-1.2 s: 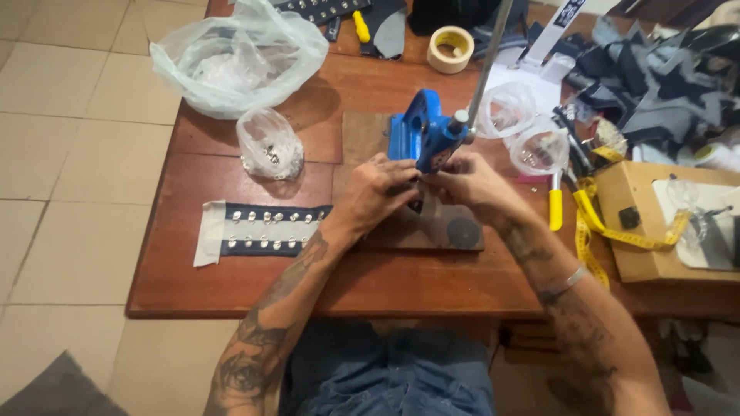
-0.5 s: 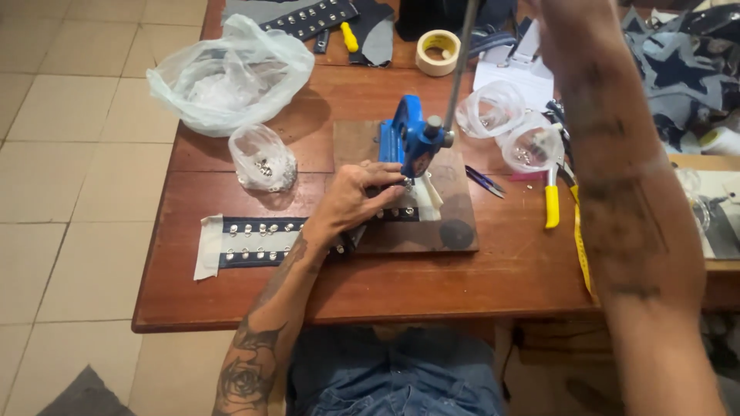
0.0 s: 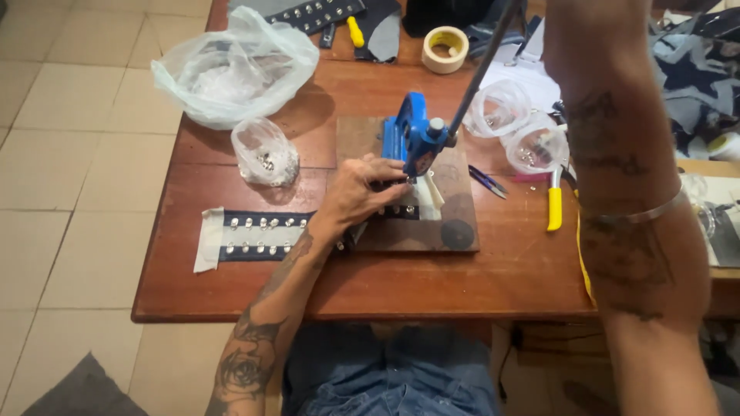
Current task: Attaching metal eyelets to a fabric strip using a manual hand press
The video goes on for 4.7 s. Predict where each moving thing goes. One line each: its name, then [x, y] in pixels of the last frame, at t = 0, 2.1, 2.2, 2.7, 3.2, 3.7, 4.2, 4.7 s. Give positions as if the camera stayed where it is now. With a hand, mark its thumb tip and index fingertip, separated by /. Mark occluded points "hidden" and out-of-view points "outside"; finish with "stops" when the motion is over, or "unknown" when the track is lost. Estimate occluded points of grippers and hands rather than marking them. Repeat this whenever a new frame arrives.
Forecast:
dark fabric strip with metal eyelets: [298, 229] [302, 232] [303, 235] [290, 235] [296, 237] [313, 250] [333, 275] [347, 280]
metal lever of the blue hand press: [487, 60] [497, 75] [483, 36] [475, 62] stops
long piece of masking tape: [428, 196] [428, 196] [428, 196] [428, 196] [404, 205] [451, 273] [459, 298] [479, 282]
left hand: [408, 190]/[407, 176] [411, 190]/[406, 177] [412, 191]/[406, 178] [395, 170]/[395, 158] [405, 180]/[403, 175] [423, 238]/[428, 233] [442, 252]/[442, 263] [431, 231]/[435, 237]
right hand: [563, 32]/[564, 41] outside/[513, 31] outside [450, 146]/[460, 128] [407, 193]/[416, 185] [444, 238]/[454, 223] [458, 284]/[457, 292] [468, 291]/[470, 290]

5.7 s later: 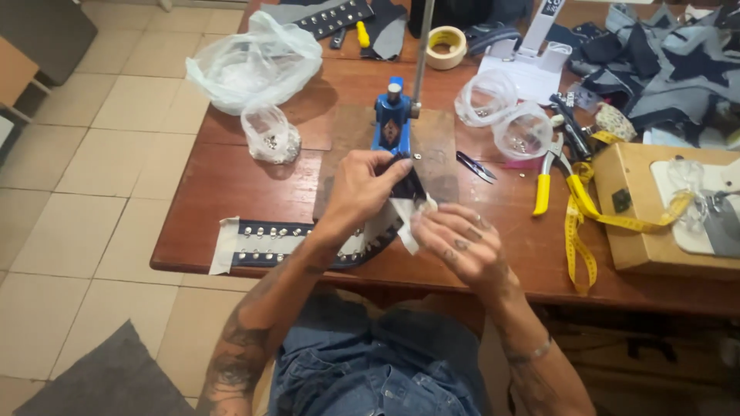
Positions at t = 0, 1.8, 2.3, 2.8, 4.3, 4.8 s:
dark fabric strip with metal eyelets: [303, 239] hidden hidden [264, 141] [373, 205] [373, 205]
long piece of masking tape: [408, 222] [474, 351] [341, 264] [339, 288] [441, 281] [379, 271]
right hand: [412, 233]/[408, 231] [475, 333]/[492, 332] [362, 197]/[345, 166] [410, 214]/[401, 212] [462, 277]/[440, 268] [392, 288]/[395, 258]

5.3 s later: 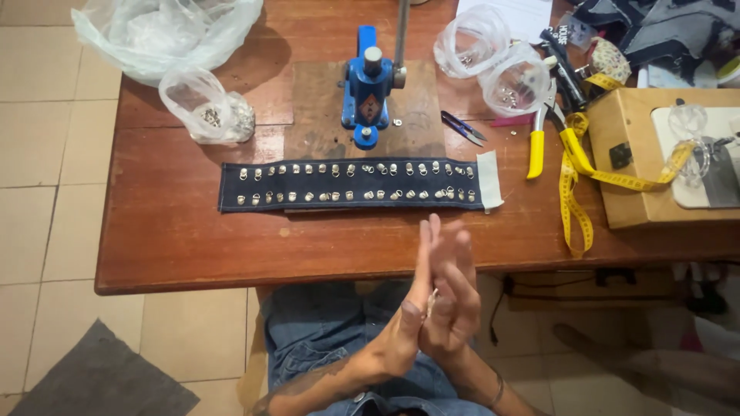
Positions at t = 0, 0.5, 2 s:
left hand: [407, 309]/[426, 224] [366, 272]/[366, 256] [468, 197]/[486, 177]
right hand: [448, 300]/[447, 270] [518, 203]/[540, 183] [500, 188]/[504, 169]

